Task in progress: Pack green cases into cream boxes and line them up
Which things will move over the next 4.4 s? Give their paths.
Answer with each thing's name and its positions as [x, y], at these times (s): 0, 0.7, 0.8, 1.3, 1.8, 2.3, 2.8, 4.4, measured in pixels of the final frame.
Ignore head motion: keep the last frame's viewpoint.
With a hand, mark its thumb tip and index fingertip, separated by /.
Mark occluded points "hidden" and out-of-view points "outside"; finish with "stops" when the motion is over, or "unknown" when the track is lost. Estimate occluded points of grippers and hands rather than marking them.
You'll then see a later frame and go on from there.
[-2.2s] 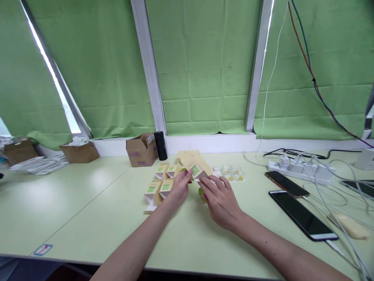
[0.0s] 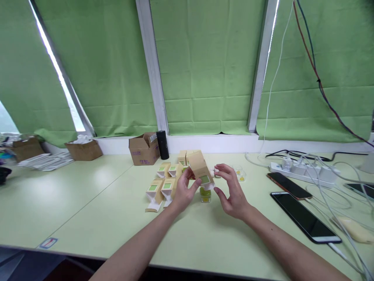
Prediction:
cream cardboard box with green label: [200, 169] [208, 175] [208, 175] [207, 177] [207, 179] [207, 179] [207, 179] [206, 173]
left hand: [202, 179]/[198, 168] [199, 177]/[195, 165] [201, 181]/[197, 166] [204, 183]/[204, 173] [204, 181]/[204, 173] [206, 182]/[205, 173] [206, 182]/[206, 174] [205, 184]/[202, 170]
right hand: [218, 187]/[215, 174] [218, 182]/[211, 171] [218, 182]/[212, 170] [215, 183]/[210, 171] stops

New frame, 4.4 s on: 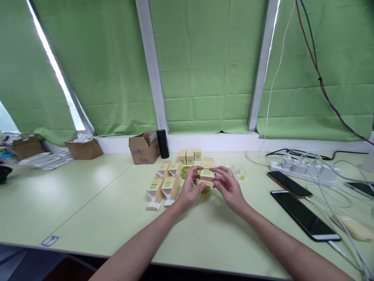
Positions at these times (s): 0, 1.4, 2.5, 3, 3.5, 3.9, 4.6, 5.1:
cream cardboard box with green label: [207, 172] [206, 169] [206, 169] [206, 169] [207, 164] [206, 166] [193, 167] [200, 182]
green case with clear base: [206, 194] [206, 194] [206, 194] [206, 194] [206, 194] [206, 194] [205, 192] [215, 184]
left hand: [206, 183]/[203, 169] [205, 181]/[201, 171] [206, 179]/[205, 172] [206, 179]/[205, 173] [205, 180]/[205, 169] [203, 178]/[199, 164] [196, 172]/[188, 164] [201, 187]/[198, 175]
right hand: [214, 180]/[211, 170] [213, 184]/[210, 172] [213, 182]/[210, 172] [213, 182]/[209, 174] [212, 182]/[209, 170] [212, 187]/[212, 165] [209, 194]/[204, 180] [218, 188]/[215, 179]

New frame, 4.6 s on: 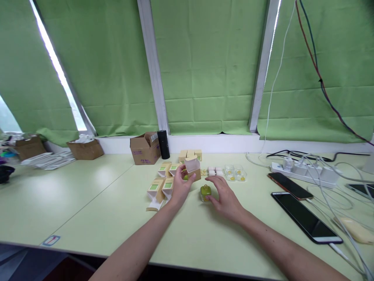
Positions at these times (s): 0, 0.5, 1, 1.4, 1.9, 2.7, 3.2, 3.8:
cream cardboard box with green label: [193, 168] [200, 183] [203, 187] [203, 187] [204, 186] [208, 192] [209, 191] [209, 194]
green case with clear base: [206, 193] [215, 185] [215, 185] [216, 184] [216, 184] [211, 175] [217, 173] [210, 182]
left hand: [196, 173]/[188, 165] [201, 188]/[199, 176] [198, 180]/[197, 176] [198, 177]/[200, 173] [195, 185]/[199, 172] [199, 189]/[203, 174] stops
right hand: [209, 195]/[204, 181] [218, 189]/[216, 180] [218, 189]/[216, 181] [218, 188]/[216, 181] [218, 188]/[215, 180] [215, 180]/[212, 170] [218, 175]/[218, 169] [215, 186]/[209, 176]

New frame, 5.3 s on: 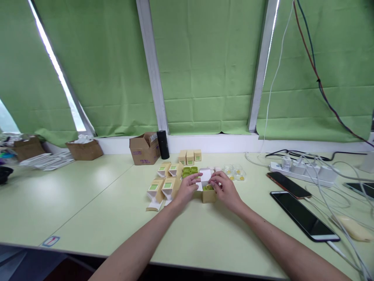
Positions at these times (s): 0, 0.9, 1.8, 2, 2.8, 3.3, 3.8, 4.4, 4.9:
left hand: [199, 189]/[204, 175] [203, 183]/[203, 175] [209, 184]/[203, 176] [209, 184]/[203, 176] [209, 184]/[203, 179] [207, 185]/[204, 183] [204, 187]/[205, 186] [203, 190]/[207, 191] [203, 191]/[207, 193]
right hand: [212, 181]/[208, 184] [217, 179]/[216, 175] [215, 180]/[215, 175] [212, 181]/[214, 176] [210, 183]/[212, 177] [215, 185]/[212, 183] [215, 187]/[213, 187] [217, 190]/[215, 192] [217, 191]/[216, 195]

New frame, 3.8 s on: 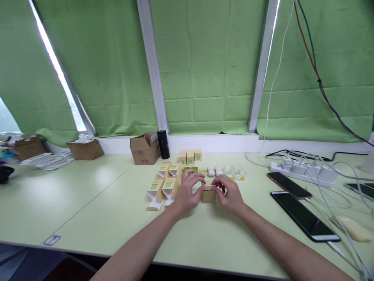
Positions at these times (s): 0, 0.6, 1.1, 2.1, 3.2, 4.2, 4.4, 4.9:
cream cardboard box with green label: [209, 193] [209, 193] [209, 193] [209, 191] [208, 189] [211, 189] [212, 189] [201, 155]
left hand: [204, 187]/[205, 186] [204, 190]/[207, 191] [203, 191]/[207, 193] [198, 183]/[202, 179] [195, 187]/[200, 177] [209, 193]/[217, 177] [206, 191]/[215, 180] [198, 156]/[205, 148]
right hand: [215, 187]/[214, 187] [217, 189]/[215, 192] [217, 190]/[216, 194] [220, 190]/[215, 182] [220, 188]/[215, 178] [221, 191]/[218, 191] stops

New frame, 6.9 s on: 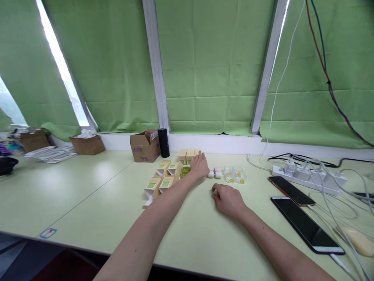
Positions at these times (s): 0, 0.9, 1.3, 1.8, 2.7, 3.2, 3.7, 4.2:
green case: [185, 175] [185, 175] [185, 175] [185, 175] [185, 175] [185, 175] [195, 178] [205, 182]
open cream box with white flap: [167, 184] [167, 184] [170, 193] [176, 195] [173, 188] [171, 194] [167, 189] [167, 189]
left hand: [206, 167]/[205, 153] [170, 191]/[168, 186] [171, 192]/[170, 186] [179, 189]/[172, 182] [168, 182]/[168, 175] [180, 184]/[175, 174] [189, 175]/[192, 177] [195, 186]/[202, 187]
right hand: [217, 195]/[214, 193] [217, 196]/[214, 194] [217, 195]/[214, 193] [217, 195]/[214, 192] [217, 195]/[214, 192] [217, 195]/[214, 192] [217, 195]/[214, 192] [209, 189]/[209, 176]

